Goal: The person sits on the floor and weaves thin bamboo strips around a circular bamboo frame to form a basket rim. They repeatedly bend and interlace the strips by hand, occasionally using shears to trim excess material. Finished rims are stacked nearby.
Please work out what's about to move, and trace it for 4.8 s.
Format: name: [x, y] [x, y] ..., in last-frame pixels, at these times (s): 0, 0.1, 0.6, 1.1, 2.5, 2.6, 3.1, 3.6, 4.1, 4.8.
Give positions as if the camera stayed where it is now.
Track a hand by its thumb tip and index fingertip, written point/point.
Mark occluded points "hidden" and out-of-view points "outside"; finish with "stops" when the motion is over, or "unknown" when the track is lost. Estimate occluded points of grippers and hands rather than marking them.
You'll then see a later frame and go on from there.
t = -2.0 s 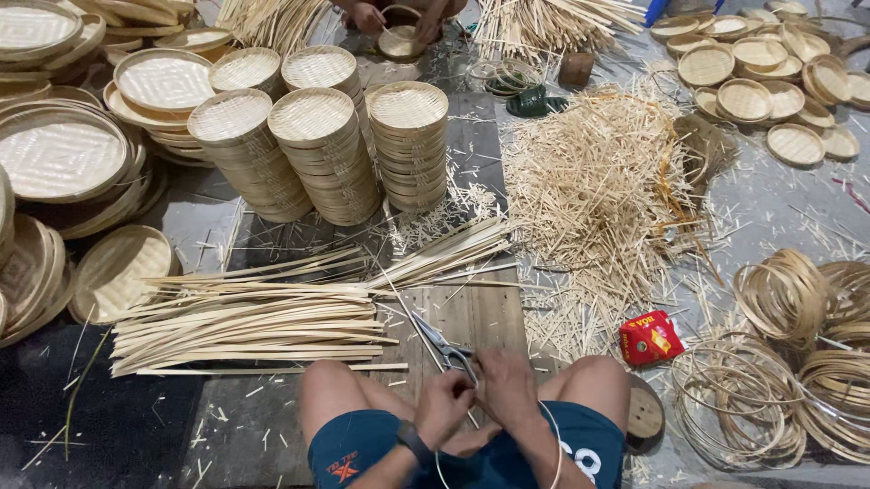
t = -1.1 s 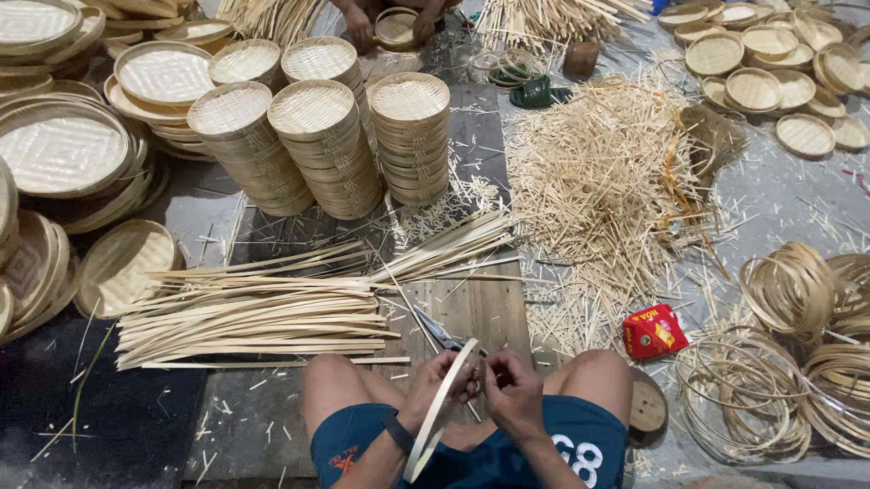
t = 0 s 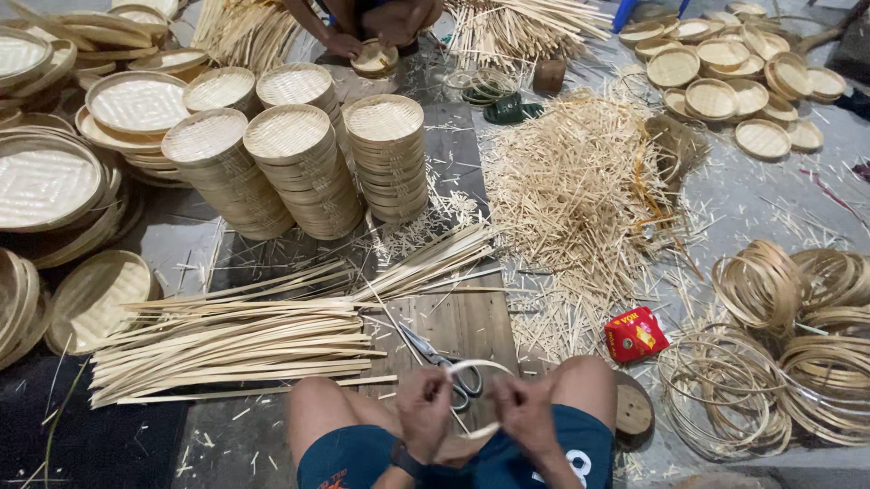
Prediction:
metal scissors: [438, 360] [438, 360] [438, 360] [438, 360] [453, 410] [452, 413] [455, 416] [456, 420] [488, 351] [465, 357]
bamboo strip hoop: [473, 397] [485, 409] [495, 441] [409, 371] [391, 351] [393, 354] [388, 347] [403, 359] [403, 373] [451, 446]
left hand: [447, 375]/[442, 374] [466, 398]/[463, 390] [464, 423]/[467, 415] [379, 369]/[385, 364] [383, 376]/[386, 367] [384, 380]/[386, 369] [380, 373]/[382, 365] [391, 381]/[392, 371] [352, 368]/[360, 356] [413, 388]/[423, 383]
right hand: [498, 380]/[489, 393] [480, 390]/[478, 412] [472, 434]/[484, 455] [475, 372]/[481, 376] [446, 439]/[468, 416] [444, 443]/[469, 420] [452, 440]/[472, 421] [458, 449]/[482, 436] [474, 387]/[491, 380] [434, 395]/[432, 378]

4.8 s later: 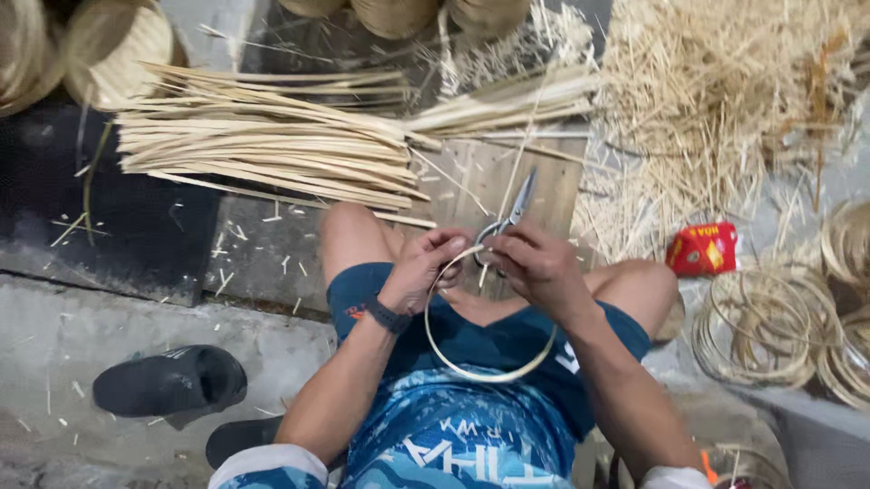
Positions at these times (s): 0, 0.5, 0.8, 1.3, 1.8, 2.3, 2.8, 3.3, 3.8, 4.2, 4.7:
bamboo strip hoop: [489, 312] [476, 354] [477, 338] [469, 315] hidden hidden hidden hidden hidden hidden hidden
bamboo strip hoop: hidden hidden hidden hidden hidden hidden hidden [421, 209] [506, 256] [496, 275] [491, 339]
left hand: [460, 244]/[470, 241] [451, 246]/[452, 295] [450, 227]/[447, 278] [448, 248]/[438, 270] [382, 230]/[392, 235] [332, 199]/[328, 172] [330, 202]/[330, 195] [404, 219]/[417, 210] [361, 250]/[358, 252] [321, 223]/[314, 219] [425, 227]/[423, 249]
right hand: [487, 260]/[490, 243] [462, 313]/[462, 295] [457, 298]/[457, 279] [492, 250]/[493, 275] [595, 138]/[583, 133] [522, 253]/[514, 255] [507, 281]/[503, 287] [519, 254]/[514, 244] [652, 253]/[674, 240] [710, 255]/[677, 235] [585, 255]/[590, 281]

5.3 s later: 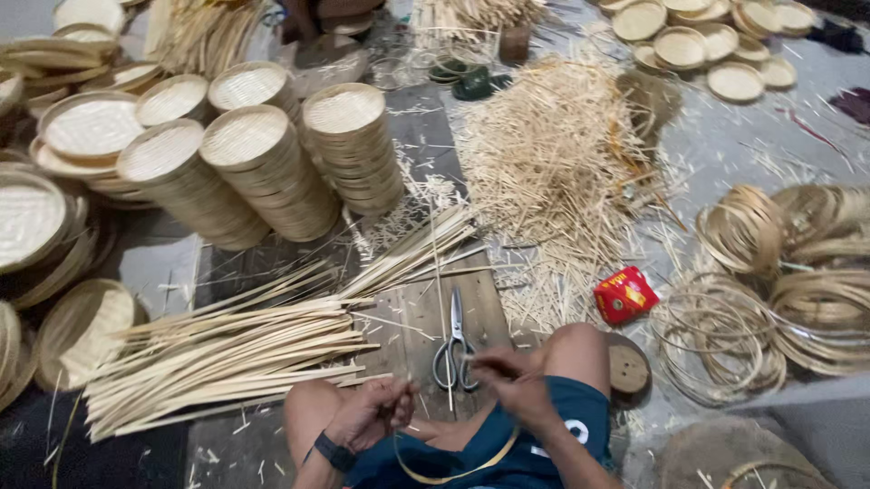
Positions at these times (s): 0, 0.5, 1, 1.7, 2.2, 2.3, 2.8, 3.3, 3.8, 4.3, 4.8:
bamboo strip hoop: [455, 441] [423, 426] [462, 459] [441, 417] [357, 355] [362, 362] [367, 352] [390, 341] [407, 350] [428, 364] [412, 369]
thin bamboo binding strip: [440, 296] [440, 296] [440, 296] [440, 296] [440, 296] [429, 313] [337, 360] [360, 372] [369, 382] [378, 378] [275, 329]
left hand: [403, 380]/[414, 393] [429, 401]/[432, 422] [421, 426]/[414, 442] [393, 398]/[400, 413] [294, 384]/[307, 384] [297, 385]/[309, 384] [332, 385]/[349, 384] [377, 388]/[385, 380] [388, 394]/[397, 393] [413, 402]/[417, 392] [397, 386]/[407, 391]
right hand: [477, 371]/[474, 358] [458, 425]/[444, 420] [449, 431]/[448, 420] [452, 372]/[460, 372] [459, 420]/[458, 416] [460, 431]/[458, 426] [423, 468]/[420, 466] [402, 379]/[400, 368] [415, 390]/[417, 384] [428, 377]/[430, 363] [437, 408]/[432, 409]

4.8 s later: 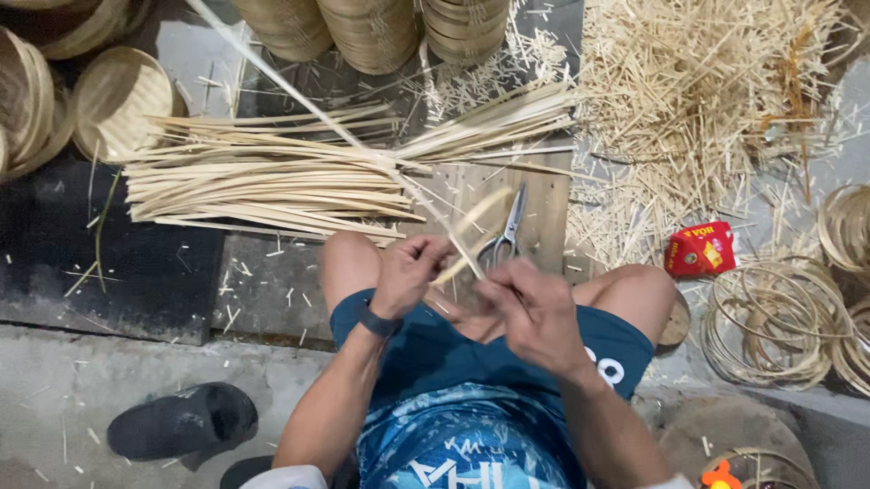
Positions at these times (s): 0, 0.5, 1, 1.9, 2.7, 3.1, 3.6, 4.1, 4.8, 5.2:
bamboo strip hoop: [472, 234] [529, 273] [469, 202] [481, 213] [488, 200] [549, 258] [474, 286] [462, 271] [484, 293] [493, 280]
thin bamboo binding strip: [367, 156] [486, 259] [434, 319] [441, 311] [492, 253] [623, 307] [531, 333] [489, 293] [484, 302] [529, 282]
left hand: [451, 245]/[459, 253] [481, 283]/[488, 287] [440, 223]/[447, 226] [444, 239]/[453, 240] [464, 231]/[467, 214] [472, 236]/[477, 229] [446, 241]/[452, 241] [464, 245]/[468, 246] [473, 257]/[474, 264] [476, 264]/[469, 258]
right hand: [498, 286]/[492, 285] [455, 214]/[449, 221] [471, 268]/[468, 263] [484, 242]/[480, 240] [478, 232]/[470, 224] [469, 229]/[465, 221] [459, 261]/[454, 257] [485, 241]/[492, 239] [483, 273]/[484, 260] [482, 266]/[485, 269]

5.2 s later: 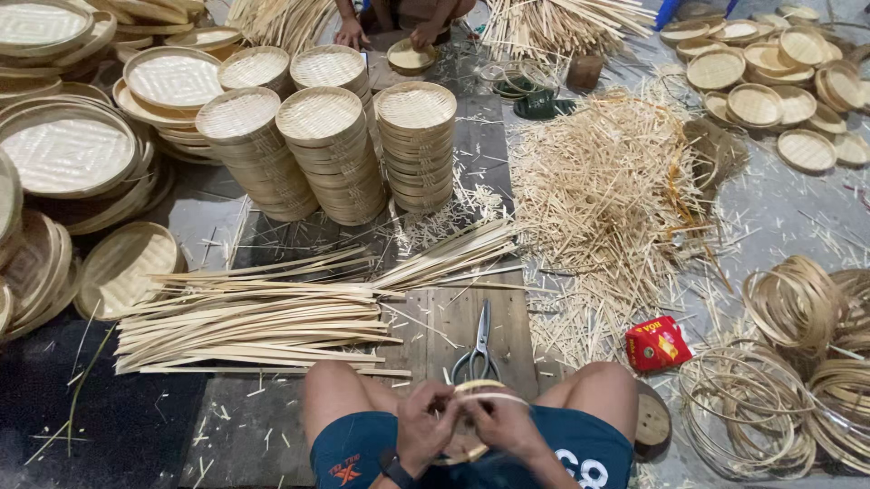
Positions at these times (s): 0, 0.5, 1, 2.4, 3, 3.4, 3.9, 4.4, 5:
bamboo strip hoop: [476, 418] [481, 429] [415, 346] [490, 438] [485, 447] [457, 428] hidden hidden hidden
thin bamboo binding strip: [489, 397] [454, 433] [543, 393] [448, 400] [495, 404] [523, 407] [563, 411] [526, 449] [516, 343]
left hand: [457, 402]/[450, 397] [450, 412]/[453, 404] [447, 392]/[449, 388] [447, 400]/[458, 397] [442, 358]/[440, 407] [423, 361]/[421, 387] [371, 365]/[379, 376] [306, 370]/[307, 350] [373, 362]/[390, 343]
right hand: [464, 405]/[469, 410] [459, 475]/[478, 475] [509, 397]/[514, 408] [460, 406]/[464, 388] [451, 401]/[458, 389] [482, 362]/[482, 383] [498, 321]/[496, 329] [507, 358]/[501, 362] [490, 368]/[492, 341]

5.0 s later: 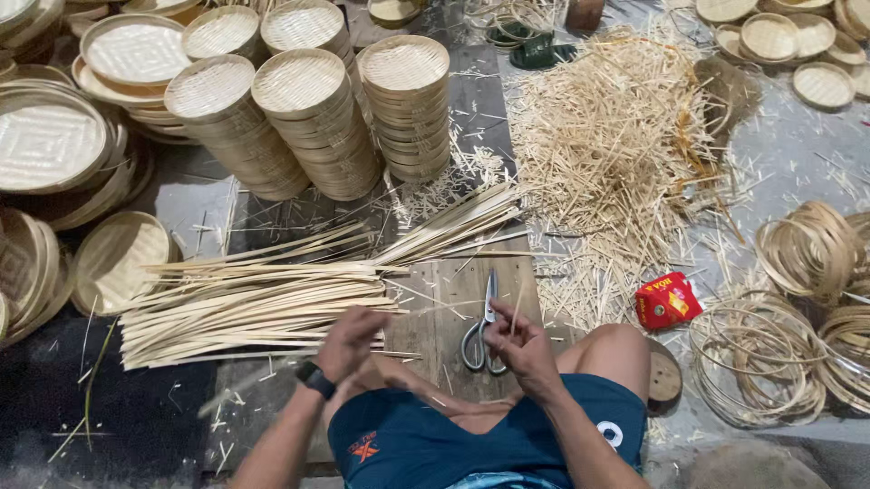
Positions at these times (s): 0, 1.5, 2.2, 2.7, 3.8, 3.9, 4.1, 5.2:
bamboo strip hoop: [333, 340] [492, 437] [484, 438] [484, 428] [479, 335] [481, 336] [499, 352] [542, 421]
thin bamboo binding strip: [515, 312] [511, 396] [517, 409] [523, 395] [491, 376] [490, 378] [491, 385] hidden
left hand: [371, 340]/[386, 320] [465, 377]/[471, 388] [484, 403]/[485, 414] [482, 398]/[485, 412] [459, 372]/[467, 369] [457, 372]/[466, 372] [467, 385]/[477, 393] [515, 453]/[521, 450]
right hand: [489, 339]/[491, 312] [525, 411]/[499, 391] [511, 413]/[499, 394] [518, 397]/[510, 368] [501, 380]/[505, 381] [502, 383]/[505, 382] [498, 380]/[498, 375] [476, 397]/[475, 405]

